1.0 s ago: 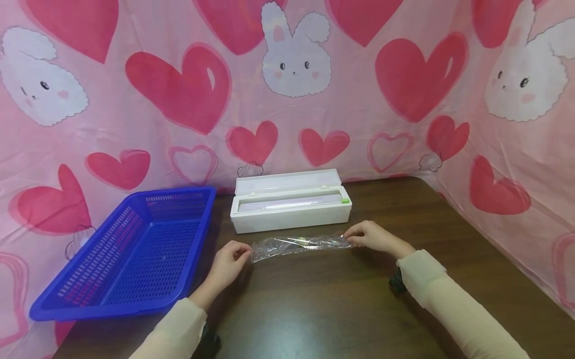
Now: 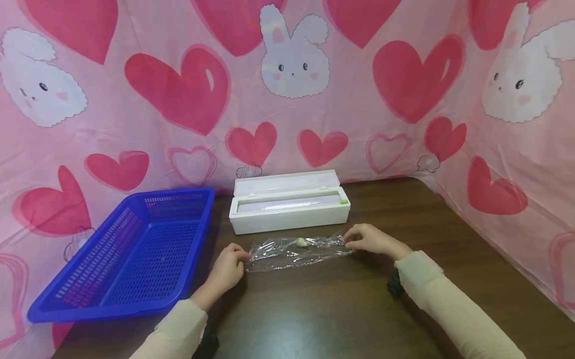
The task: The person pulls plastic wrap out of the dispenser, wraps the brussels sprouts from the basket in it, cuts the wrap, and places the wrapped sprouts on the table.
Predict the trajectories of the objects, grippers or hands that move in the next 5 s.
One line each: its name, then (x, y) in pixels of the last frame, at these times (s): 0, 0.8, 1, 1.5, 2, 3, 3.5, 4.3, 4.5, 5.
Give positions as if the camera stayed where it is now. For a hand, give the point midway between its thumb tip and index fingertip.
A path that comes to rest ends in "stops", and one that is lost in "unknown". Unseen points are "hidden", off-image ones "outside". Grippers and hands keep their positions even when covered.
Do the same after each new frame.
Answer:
left hand: (244, 261) (277, 242) (285, 238) (296, 242) (296, 247) (293, 246) (292, 248) (296, 255) (295, 256) (290, 257)
right hand: (346, 245) (328, 229) (319, 229) (305, 240) (305, 244) (304, 244) (303, 255) (305, 256) (307, 257) (299, 257)

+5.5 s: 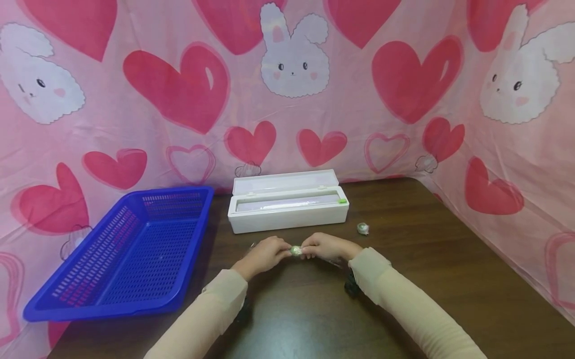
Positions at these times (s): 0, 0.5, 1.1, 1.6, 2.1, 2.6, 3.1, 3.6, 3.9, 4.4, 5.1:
brussels sprout: (296, 250) (296, 252) (297, 253) (299, 246) (297, 239) (294, 240) (291, 240) (290, 240) (283, 234) (280, 233) (278, 232)
clear plastic wrap sheet: (296, 251) (296, 253) (298, 254) (300, 248) (298, 241) (295, 241) (292, 241) (289, 239) (282, 234) (279, 232) (278, 232)
left hand: (292, 256) (291, 258) (292, 251) (295, 246) (296, 251) (288, 236) (284, 234) (282, 233) (276, 230) stops

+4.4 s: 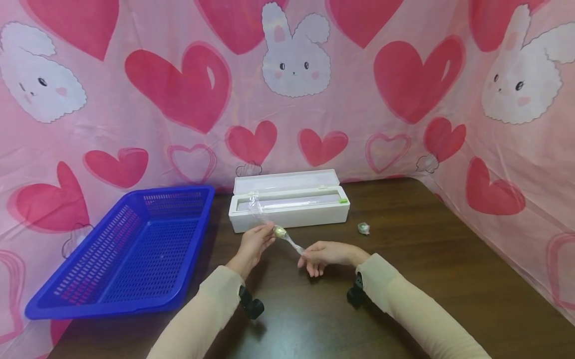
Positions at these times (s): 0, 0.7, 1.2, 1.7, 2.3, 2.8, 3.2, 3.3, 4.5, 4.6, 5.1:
brussels sprout: (280, 232) (278, 232) (285, 235) (287, 237) (288, 242) (289, 248) (290, 250) (291, 251) (291, 241) (292, 241) (288, 236)
clear plastic wrap sheet: (279, 231) (278, 232) (287, 237) (289, 238) (289, 243) (289, 248) (290, 250) (291, 251) (292, 242) (292, 242) (289, 237)
left hand: (273, 227) (273, 227) (279, 231) (283, 231) (274, 222) (273, 220) (267, 215) (265, 214) (276, 223) (283, 227) (285, 231)
right hand: (302, 264) (304, 268) (298, 248) (291, 246) (293, 253) (294, 259) (295, 261) (295, 262) (297, 253) (296, 252) (296, 242)

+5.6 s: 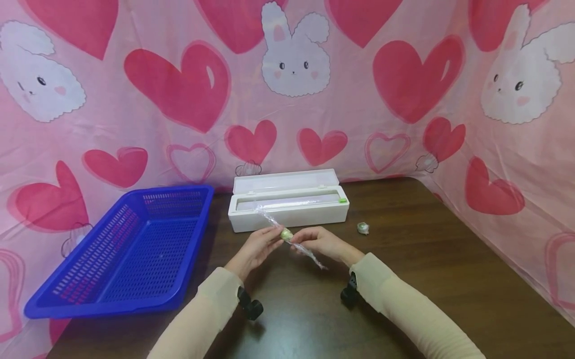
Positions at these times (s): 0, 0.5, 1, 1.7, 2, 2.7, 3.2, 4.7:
left hand: (282, 230) (283, 231) (286, 231) (291, 234) stops

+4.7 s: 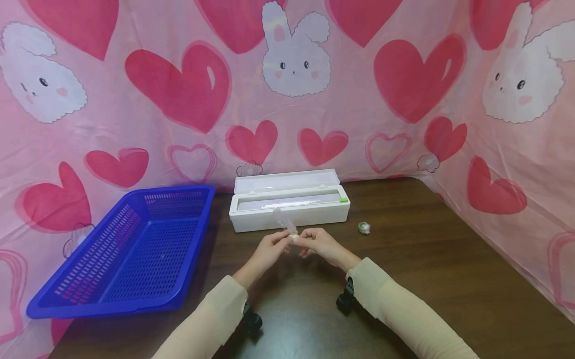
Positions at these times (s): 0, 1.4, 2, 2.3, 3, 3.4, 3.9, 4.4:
left hand: (291, 236) (294, 238) (298, 240) (301, 242) (298, 246) (295, 246) (292, 243) (297, 242)

